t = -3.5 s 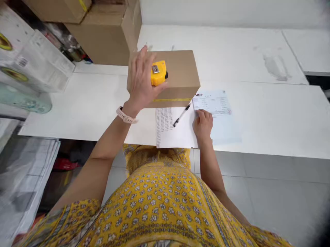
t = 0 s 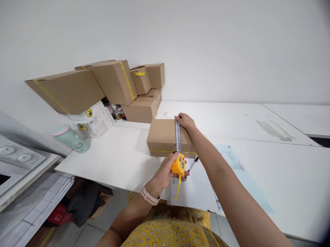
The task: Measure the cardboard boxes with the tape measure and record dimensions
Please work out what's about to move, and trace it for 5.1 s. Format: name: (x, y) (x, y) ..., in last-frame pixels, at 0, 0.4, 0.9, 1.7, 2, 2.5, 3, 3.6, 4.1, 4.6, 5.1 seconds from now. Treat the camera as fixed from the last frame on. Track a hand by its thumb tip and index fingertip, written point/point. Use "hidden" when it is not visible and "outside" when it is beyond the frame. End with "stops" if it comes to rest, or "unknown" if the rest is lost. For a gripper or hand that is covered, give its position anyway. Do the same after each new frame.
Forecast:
yellow tape measure: (178, 165) (153, 158) (144, 139) (176, 179) (178, 180) (180, 180) (157, 173) (173, 209) (167, 187) (167, 152) (168, 139)
small cardboard box with yellow tape: (171, 138) (171, 138) (177, 136) (177, 131) (177, 131) (177, 132) (178, 144) (174, 152) (174, 152) (174, 149) (175, 138)
left hand: (179, 152)/(183, 158) (157, 154)/(154, 148) (145, 134)/(145, 132) (180, 171)/(179, 169) (182, 173)/(180, 169) (183, 175)/(181, 168) (162, 178)/(158, 162) (178, 226)/(180, 195) (174, 202)/(165, 172) (174, 169)/(173, 149) (175, 153)/(173, 136)
right hand: (175, 118)/(177, 121) (201, 112)/(198, 116) (194, 120)/(195, 118) (194, 118)/(185, 114) (193, 119)/(181, 116) (192, 119)/(181, 116) (188, 136)/(189, 131) (232, 159)/(222, 150) (193, 193)/(186, 185) (183, 183)/(178, 177) (185, 182)/(181, 179)

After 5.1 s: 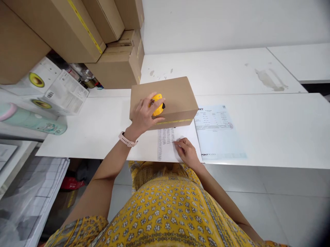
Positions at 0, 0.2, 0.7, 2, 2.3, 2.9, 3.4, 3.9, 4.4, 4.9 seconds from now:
yellow tape measure: (157, 105) (158, 106) (146, 103) (157, 103) stops
black and clear pen: hidden hidden hidden (228, 139) (192, 153) (194, 148) (191, 147) stops
left hand: (167, 120)/(163, 101) (167, 119)/(163, 101) (158, 116)/(151, 96) (171, 158)/(172, 144) (170, 163)/(174, 149) (172, 162)/(171, 150) stops
right hand: (178, 145)/(174, 143) (193, 130)/(192, 124) (175, 122)/(176, 123) (234, 133)/(214, 127) (187, 153)/(181, 151) (173, 142)/(175, 144) (172, 142)/(175, 147) stops

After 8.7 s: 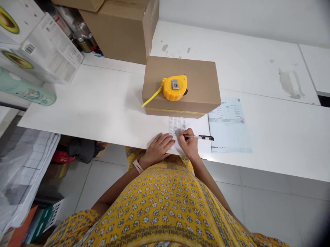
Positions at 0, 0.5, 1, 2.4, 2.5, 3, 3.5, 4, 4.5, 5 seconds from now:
yellow tape measure: (175, 87) (175, 87) (175, 87) (187, 134) (183, 134) (115, 70) (128, 68) (127, 68) (142, 102) (174, 126)
black and clear pen: (197, 137) (197, 137) (201, 137) (211, 144) stops
left hand: (174, 154)/(174, 141) (174, 154)/(174, 141) (174, 154)/(174, 141) (197, 149)/(193, 112) (193, 148)/(189, 112) (121, 70)/(115, 56) (131, 63)/(129, 63) (133, 62)/(131, 65) (153, 110)/(153, 102) (186, 123)/(188, 126)
right hand: (180, 133)/(183, 137) (180, 133)/(183, 137) (183, 132)/(186, 137) (213, 133)/(194, 130) (210, 131)/(191, 133) (248, 74)/(240, 90) (215, 73)/(211, 84) (213, 74)/(209, 85) (225, 58)/(220, 71) (183, 51)/(185, 60)

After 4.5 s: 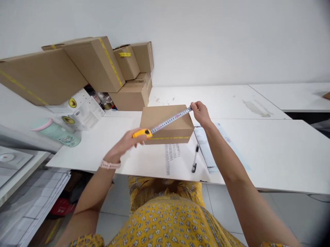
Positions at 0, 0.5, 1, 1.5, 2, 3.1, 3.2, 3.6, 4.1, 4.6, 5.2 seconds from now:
yellow tape measure: (143, 134) (169, 150) (174, 158) (135, 150) (137, 135) (171, 164) (171, 163) (172, 162) (157, 163) (171, 185) (166, 175)
small cardboard box with yellow tape: (167, 125) (167, 125) (167, 125) (167, 125) (171, 124) (170, 116) (170, 115) (169, 117) (170, 127) stops
left hand: (148, 137)/(149, 133) (169, 141)/(175, 146) (174, 147)/(178, 151) (140, 146)/(135, 141) (139, 133)/(137, 127) (175, 161)/(172, 154) (176, 161)/(172, 153) (177, 161)/(172, 153) (161, 165)/(157, 153) (176, 199)/(175, 175) (172, 187)/(160, 157)
right hand: (190, 103)/(191, 110) (167, 103)/(169, 106) (166, 105)/(170, 108) (198, 110)/(195, 115) (191, 110)/(191, 108) (184, 105)/(172, 99) (183, 105)/(172, 100) (184, 106)/(172, 100) (177, 124)/(178, 116) (217, 127)/(207, 122) (186, 163)/(187, 172)

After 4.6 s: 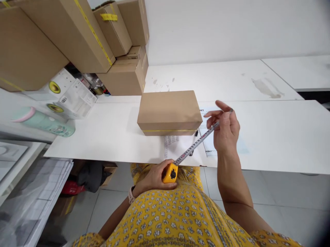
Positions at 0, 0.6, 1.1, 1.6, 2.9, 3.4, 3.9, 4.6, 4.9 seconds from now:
yellow tape measure: (171, 174) (165, 163) (154, 112) (152, 109) stops
black and clear pen: (194, 141) (194, 141) (197, 142) (212, 155) (179, 141) stops
left hand: (176, 185)/(175, 162) (172, 175)/(158, 146) (160, 116)/(156, 101) (173, 162)/(173, 152) (176, 164)/(173, 153) stops
right hand: (226, 111)/(213, 105) (186, 151)/(187, 159) (196, 141)/(195, 136) (206, 153)/(206, 151) (172, 145)/(175, 149) stops

